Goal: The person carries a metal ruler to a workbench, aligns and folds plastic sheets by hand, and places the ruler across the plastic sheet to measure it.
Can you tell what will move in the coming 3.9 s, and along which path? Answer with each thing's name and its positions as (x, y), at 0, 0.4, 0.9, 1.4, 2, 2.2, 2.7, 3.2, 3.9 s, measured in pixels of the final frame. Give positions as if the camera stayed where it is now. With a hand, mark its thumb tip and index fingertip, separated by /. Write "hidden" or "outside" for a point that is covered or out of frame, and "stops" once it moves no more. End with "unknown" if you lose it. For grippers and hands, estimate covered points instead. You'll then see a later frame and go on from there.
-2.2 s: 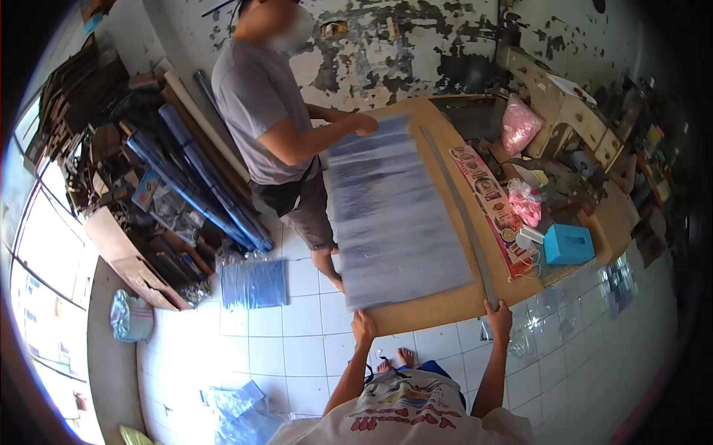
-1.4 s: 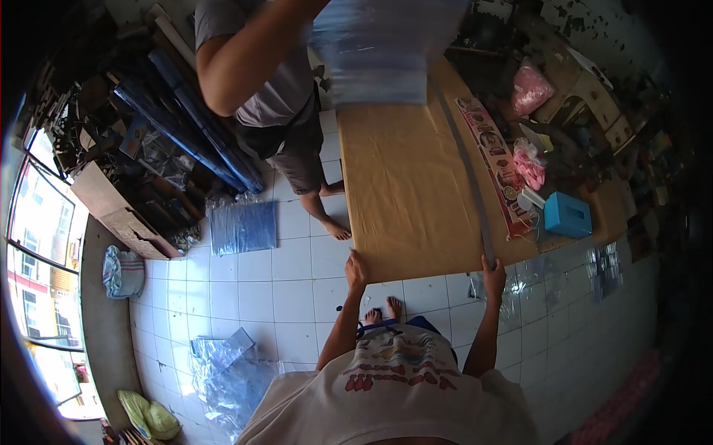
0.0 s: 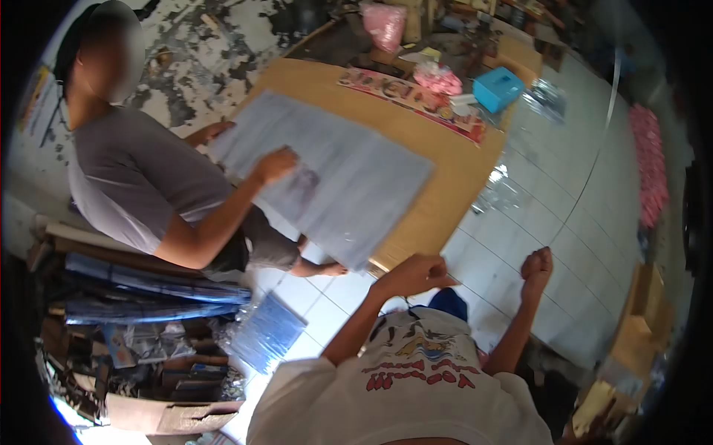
long metal ruler: (607, 128) (646, 373) outside outside outside outside outside hidden hidden
left hand: (455, 284)/(439, 279) (550, 433)/(580, 395) unknown
right hand: (535, 251)/(535, 259) (519, 377)/(518, 374) outside outside outside outside outside outside unknown

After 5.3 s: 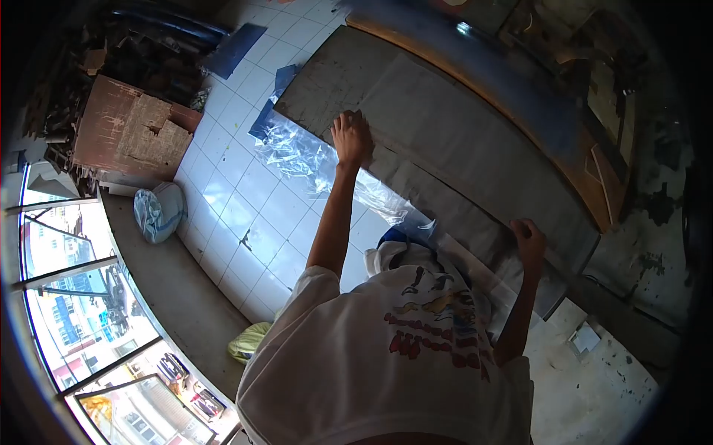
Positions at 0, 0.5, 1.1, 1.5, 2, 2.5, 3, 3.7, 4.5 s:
long metal ruler: (462, 198) (447, 181) (451, 172) (506, 219) (515, 238) (515, 239) (517, 237) (521, 238) (490, 219)
left hand: (363, 125)/(359, 112) (358, 117)/(353, 110) (364, 115)/(352, 110) (371, 114)/(358, 108) (361, 113)/(349, 107) (360, 112)/(347, 107) (357, 109)/(345, 104) (358, 111)/(345, 106) (361, 109)/(353, 100)
right hand: (514, 223)/(522, 222) (497, 207)/(505, 204) (491, 213)/(498, 199) (548, 271)/(562, 265) (567, 287)/(572, 297) (568, 290)/(565, 292) (568, 290)/(565, 293) (573, 296)/(569, 295) (558, 309)/(563, 305)

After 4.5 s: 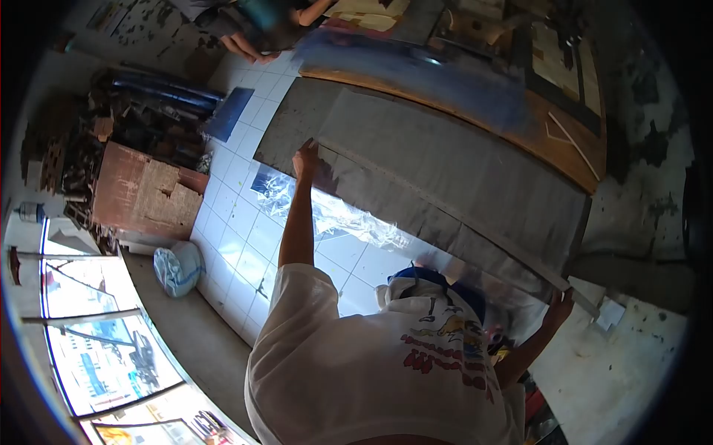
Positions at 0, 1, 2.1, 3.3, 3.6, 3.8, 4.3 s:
long metal ruler: (451, 211) (476, 231) (445, 226) (413, 194) (442, 199) (483, 220) (494, 233)
left hand: (317, 144)/(311, 138) (385, 172)/(367, 157) (383, 170)/(372, 176) (333, 144)/(312, 142) stops
right hand: (562, 289)/(569, 284) (565, 248)/(569, 256) (566, 251)/(567, 256) (535, 255)/(538, 238) (535, 255)/(543, 237) (568, 265)/(587, 266) (570, 271)/(566, 276)

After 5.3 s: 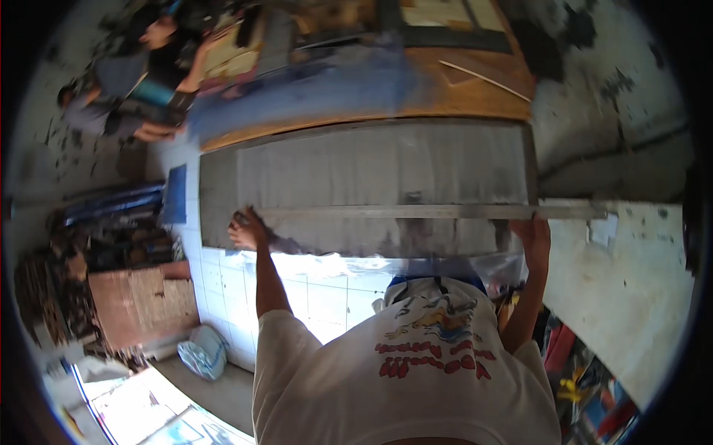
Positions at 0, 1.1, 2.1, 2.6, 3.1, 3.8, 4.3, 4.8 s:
long metal ruler: (429, 211) (356, 107) (343, 107) stops
stack of clear plastic sheets: (390, 195) (390, 195) (380, 186) (356, 178) (482, 181) (515, 191) (510, 197) (437, 182)
single clear plastic sheet: hidden hidden hidden hidden (311, 242) (315, 220) (319, 219) (236, 224)
left hand: (248, 208)/(236, 214) (288, 123)/(281, 124) (238, 232)/(239, 237) (157, 248)/(168, 232) (600, 258)/(595, 245) (358, 217)/(321, 206) (322, 213)/(322, 206) (159, 222)/(159, 222)
right hand: (534, 216)/(528, 212) (460, 103)/(451, 109) (517, 208)/(531, 196) (463, 203)/(476, 195) (621, 206)/(604, 187) (644, 206)/(640, 196) (623, 184)/(618, 183) (574, 189)/(574, 186)

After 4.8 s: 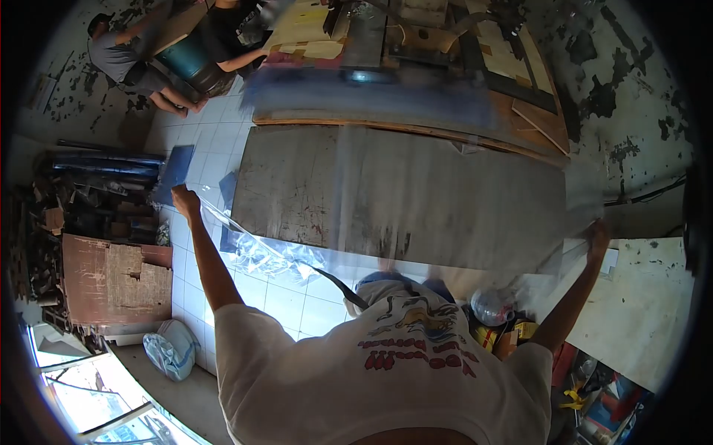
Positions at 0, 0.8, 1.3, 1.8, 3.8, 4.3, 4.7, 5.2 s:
stack of clear plastic sheets: (468, 211) (461, 215) (493, 205) (522, 225) (467, 207) stops
single clear plastic sheet: (278, 211) (294, 206) (309, 206) (321, 213) (190, 210) (231, 205) stops
left hand: (184, 187)/(183, 186) (366, 207)/(369, 202) (354, 213)/(331, 202) (293, 193)/(293, 194) (137, 200)/(134, 196) (233, 251)/(258, 244) (194, 239)/(200, 229) (211, 218)/(214, 208)
right hand: (596, 223)/(595, 221) (373, 199)/(380, 195) (511, 200)/(513, 195) (600, 217)/(602, 210) (448, 207)/(464, 199) (441, 214)/(456, 206) stops

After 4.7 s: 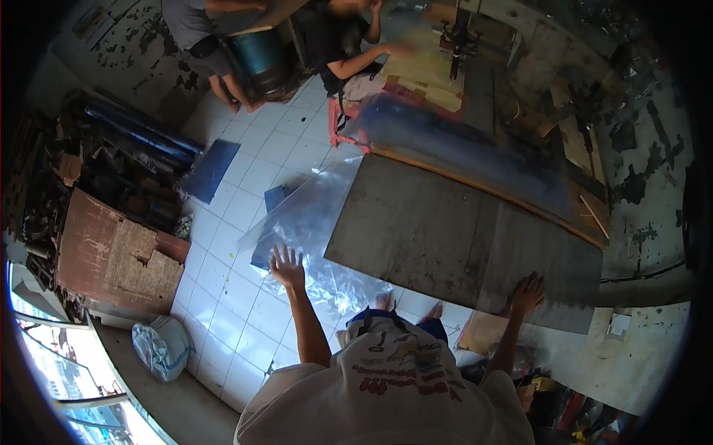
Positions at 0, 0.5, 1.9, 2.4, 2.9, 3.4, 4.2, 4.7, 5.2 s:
stack of clear plastic sheets: (537, 273) (542, 276) (535, 272) (539, 274) (547, 283) (549, 285) (556, 288) (561, 290) (563, 292)
left hand: (270, 257)/(275, 245) (295, 238)/(300, 228) (335, 260)/(343, 255) (387, 257)/(377, 241) (474, 268)/(466, 244) (480, 258)/(466, 236) (491, 267)/(479, 243) (498, 273)/(500, 256) (516, 276)/(519, 255)
right hand: (528, 280)/(537, 274) (529, 280)/(538, 275) (527, 278)/(537, 273) (470, 266)/(482, 256) (487, 262)/(501, 252) (494, 253)/(502, 249) (514, 258)/(514, 257) (530, 263)/(523, 262) (545, 268)/(539, 268)

